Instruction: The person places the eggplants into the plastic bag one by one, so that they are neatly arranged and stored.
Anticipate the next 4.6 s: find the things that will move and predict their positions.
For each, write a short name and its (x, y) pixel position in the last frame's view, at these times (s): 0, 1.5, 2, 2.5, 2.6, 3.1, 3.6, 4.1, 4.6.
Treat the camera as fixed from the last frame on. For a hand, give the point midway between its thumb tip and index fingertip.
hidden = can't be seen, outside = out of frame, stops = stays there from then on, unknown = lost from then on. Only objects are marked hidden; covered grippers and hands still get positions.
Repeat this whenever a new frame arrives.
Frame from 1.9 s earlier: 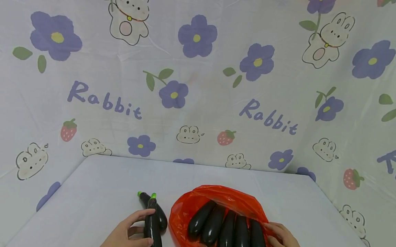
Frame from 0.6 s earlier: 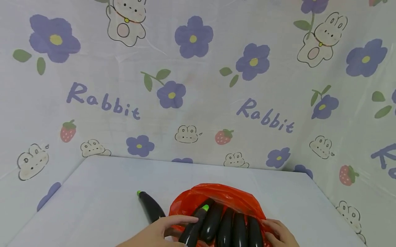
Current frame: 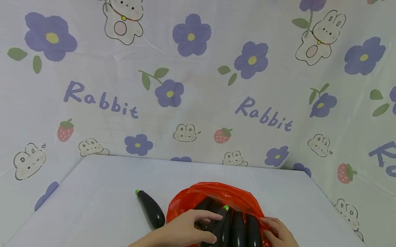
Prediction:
dark eggplant with green stem: (218, 230) (242, 230) (250, 231) (252, 231) (251, 230) (251, 230) stops
left hand: (219, 218) (247, 209) (250, 210) (252, 209) (253, 209) (252, 209) (247, 207) (205, 189) (165, 185)

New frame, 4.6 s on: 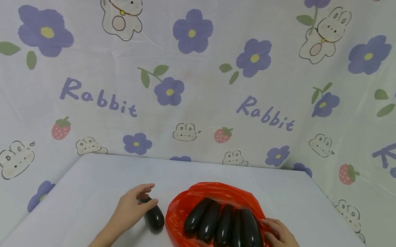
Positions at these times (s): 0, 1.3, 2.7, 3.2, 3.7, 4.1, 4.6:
left hand: (164, 186) (160, 194) stops

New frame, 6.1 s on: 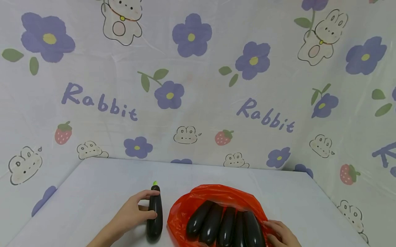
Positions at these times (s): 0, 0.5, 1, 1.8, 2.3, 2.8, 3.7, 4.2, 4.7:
dark eggplant with green stem: (155, 213) (158, 209) (175, 216) (206, 231) (212, 231) (215, 229) (218, 227) stops
left hand: (166, 196) (168, 192) (183, 198) (212, 222) (219, 220) (223, 213) (227, 206) (227, 204) (225, 203)

